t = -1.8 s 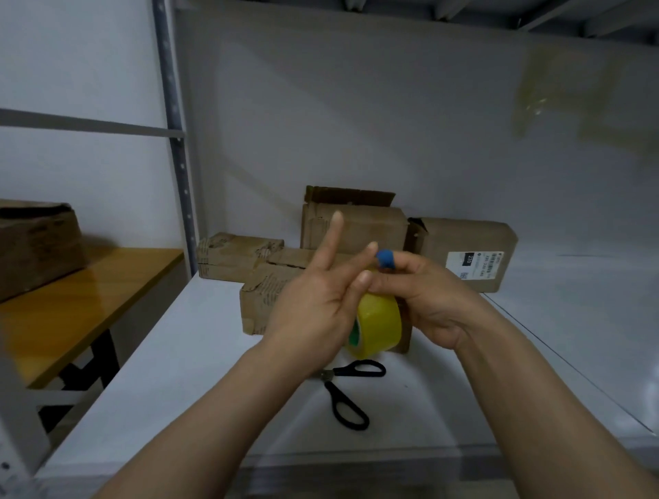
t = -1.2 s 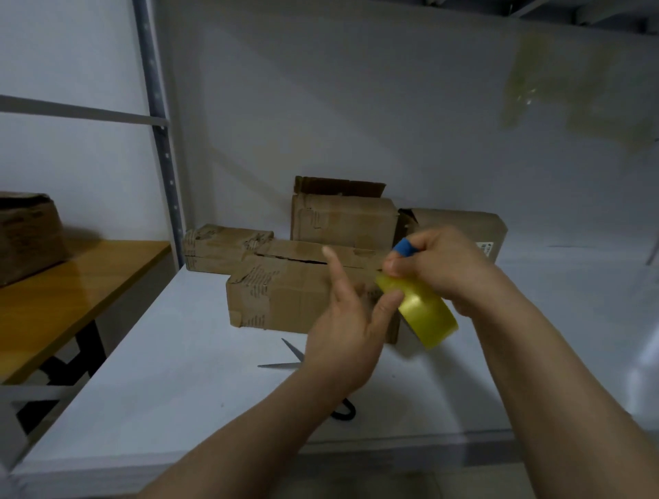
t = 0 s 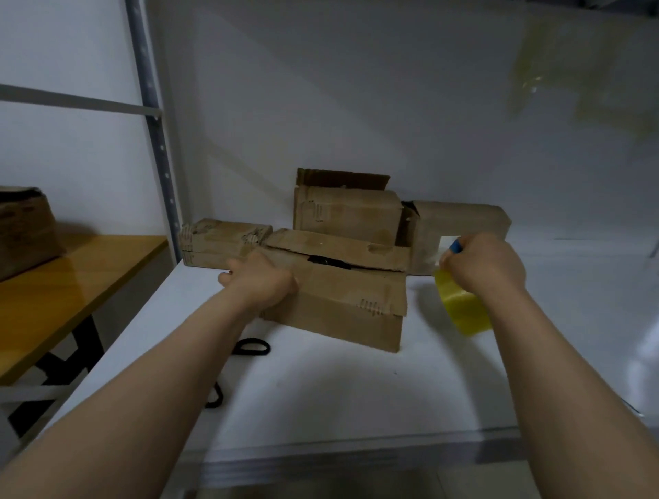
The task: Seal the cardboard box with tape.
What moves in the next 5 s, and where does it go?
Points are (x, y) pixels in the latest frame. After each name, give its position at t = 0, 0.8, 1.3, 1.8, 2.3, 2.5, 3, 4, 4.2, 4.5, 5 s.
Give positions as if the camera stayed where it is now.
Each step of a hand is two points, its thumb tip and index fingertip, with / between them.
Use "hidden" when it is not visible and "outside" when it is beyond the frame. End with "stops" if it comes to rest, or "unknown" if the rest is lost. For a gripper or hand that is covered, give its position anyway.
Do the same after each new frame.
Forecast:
yellow tape roll: (462, 305) (456, 308) (500, 320) (521, 353) (528, 348) (474, 337) (453, 354) (422, 363) (422, 363) (423, 357) (418, 363)
long brown cardboard box: (329, 290) (331, 301) (348, 328) (369, 325) (359, 325) (349, 332) (357, 317) (366, 309) stops
left hand: (298, 283)/(259, 267) (279, 290)/(261, 284) (280, 294)/(274, 276) (320, 286)/(297, 246) (345, 365)/(373, 306) (306, 360)/(362, 325) (299, 288)/(329, 268) (338, 308)/(346, 281) (342, 303)/(344, 283) (327, 279)/(347, 276) (341, 327)/(345, 295)
right hand: (451, 253)/(457, 259) (425, 271)/(428, 274) (457, 286)/(463, 291) (465, 304)/(469, 311) (479, 309)/(471, 312) (448, 306)/(436, 307) (408, 320)/(399, 326) (372, 313)/(373, 321) (372, 312)/(372, 318) (376, 301)/(375, 310) (371, 310)/(371, 317)

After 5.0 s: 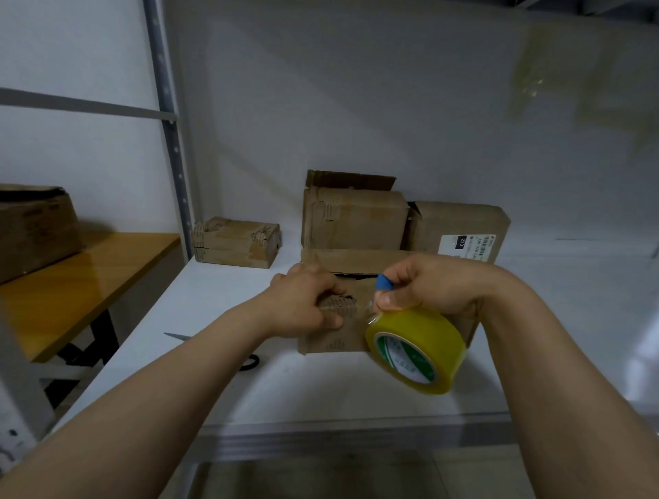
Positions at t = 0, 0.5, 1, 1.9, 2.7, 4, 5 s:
yellow tape roll: (415, 349) (419, 349) (421, 345) (377, 324) (364, 363) (363, 387) (359, 369)
long brown cardboard box: (368, 298) (369, 299) (372, 300) (384, 298) (384, 298) (384, 298) (378, 295)
left hand: (344, 317)/(348, 288) (349, 300)/(340, 279) (345, 275)/(342, 273) (350, 265)/(349, 266) (338, 264)/(337, 267) (337, 258)/(339, 257) (338, 308)/(340, 275)
right hand: (372, 300)/(373, 307) (376, 298)/(375, 304) (379, 295)/(377, 301) (352, 266)/(354, 272) (341, 308)/(354, 287) (342, 315)/(359, 312) (356, 284)/(353, 296)

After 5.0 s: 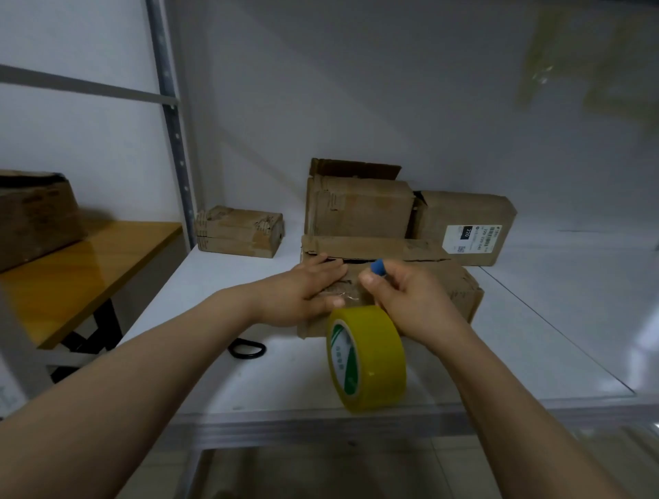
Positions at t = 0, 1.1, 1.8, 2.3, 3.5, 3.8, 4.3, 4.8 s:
yellow tape roll: (367, 357) (360, 350) (362, 353) (362, 354) (361, 339) stops
long brown cardboard box: (389, 283) (382, 278) (380, 279) (380, 280) (381, 279) (381, 276) (386, 271) (377, 273)
left hand: (345, 297)/(346, 264) (339, 306)/(337, 247) (338, 257)/(330, 253) (334, 263)/(335, 256) (336, 279)/(332, 261) (337, 300)/(325, 249) (333, 295)/(322, 228) (326, 303)/(323, 242)
right hand: (365, 272)/(360, 284) (341, 291)/(353, 283) (346, 289)/(358, 251) (346, 289)/(349, 260) (346, 284)/(352, 266) (365, 274)/(360, 255) (340, 250)/(351, 236) (360, 246)/(370, 274)

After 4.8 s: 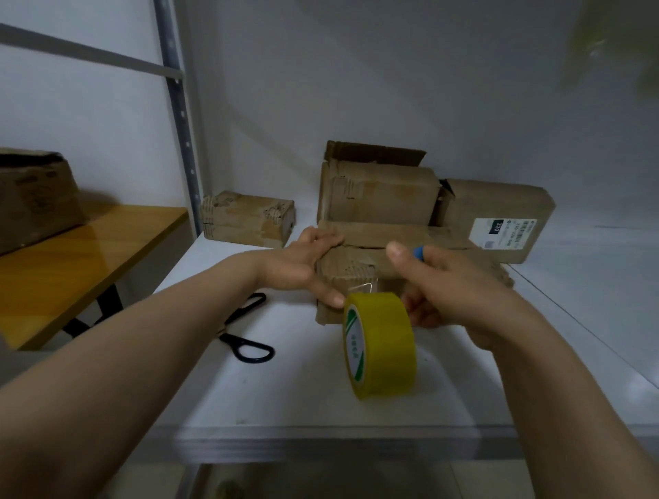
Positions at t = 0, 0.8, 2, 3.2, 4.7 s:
yellow tape roll: (379, 345) (385, 341) (421, 192) (408, 238) (382, 286)
long brown cardboard box: (402, 273) (411, 270) (409, 259) (357, 255) (384, 227)
left hand: (342, 303)/(339, 234) (339, 218)/(335, 223) (327, 250)/(332, 265) (359, 254)/(331, 180) (331, 215)/(311, 184)
right hand: (386, 243)/(395, 275) (371, 287)/(376, 259) (424, 129)/(444, 100) (426, 164)/(441, 140) (375, 242)/(385, 208)

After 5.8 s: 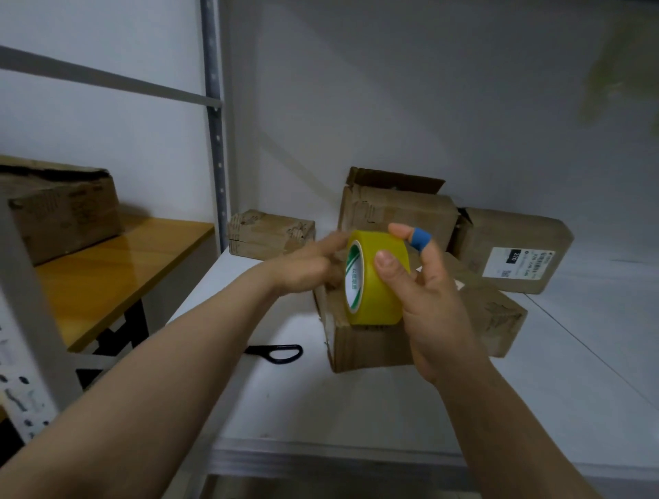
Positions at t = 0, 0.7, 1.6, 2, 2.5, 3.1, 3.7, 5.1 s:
yellow tape roll: (377, 278) (387, 398) (388, 399) (401, 401) (440, 373) (388, 190) (373, 183) (379, 343)
long brown cardboard box: (417, 309) (417, 305) (418, 312) (426, 306) (433, 300) (432, 273) (409, 274) (414, 268)
left hand: (343, 280)/(356, 249) (336, 292)/(363, 279) (355, 269)/(318, 256) (359, 277)/(323, 249) (368, 275)/(357, 279) (346, 243)/(344, 289) (375, 283)/(317, 208) (364, 255)/(334, 226)
right hand: (381, 254)/(389, 226) (380, 332)/(384, 320) (376, 355)/(384, 314) (398, 376)/(391, 317) (463, 365)/(436, 289) (411, 149)/(396, 157) (394, 135)/(373, 158) (389, 288)/(374, 275)

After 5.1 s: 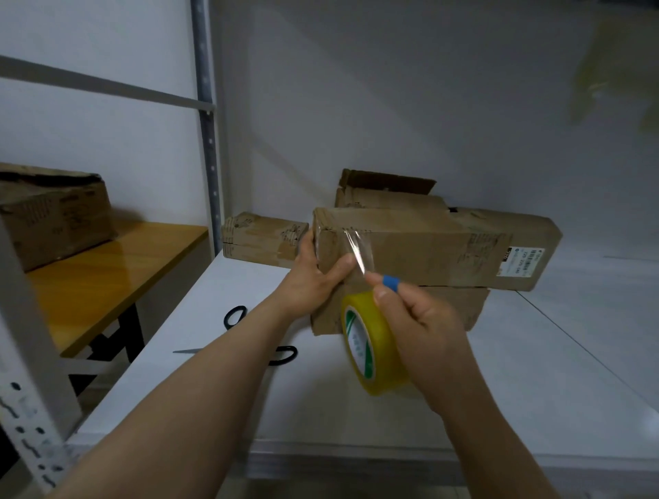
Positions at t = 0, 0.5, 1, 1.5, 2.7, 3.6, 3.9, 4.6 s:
yellow tape roll: (372, 342) (366, 344) (360, 340) (365, 296) (375, 294) (386, 316) (384, 311) (378, 360)
long brown cardboard box: (407, 268) (406, 268) (404, 270) (401, 265) (340, 325) (348, 296) (346, 299) (393, 295)
left hand: (357, 256)/(328, 227) (343, 283)/(332, 251) (375, 248)/(324, 190) (349, 237)/(316, 229) (337, 305)/(354, 286) (336, 299)/(334, 272) (337, 301)/(340, 273) (333, 291)/(342, 271)
right hand: (380, 287)/(365, 275) (371, 285)/(355, 279) (367, 280)/(363, 306) (355, 291)/(381, 242) (372, 233)/(379, 233) (391, 270)/(387, 250) (388, 272)/(389, 246) (368, 320)/(377, 295)

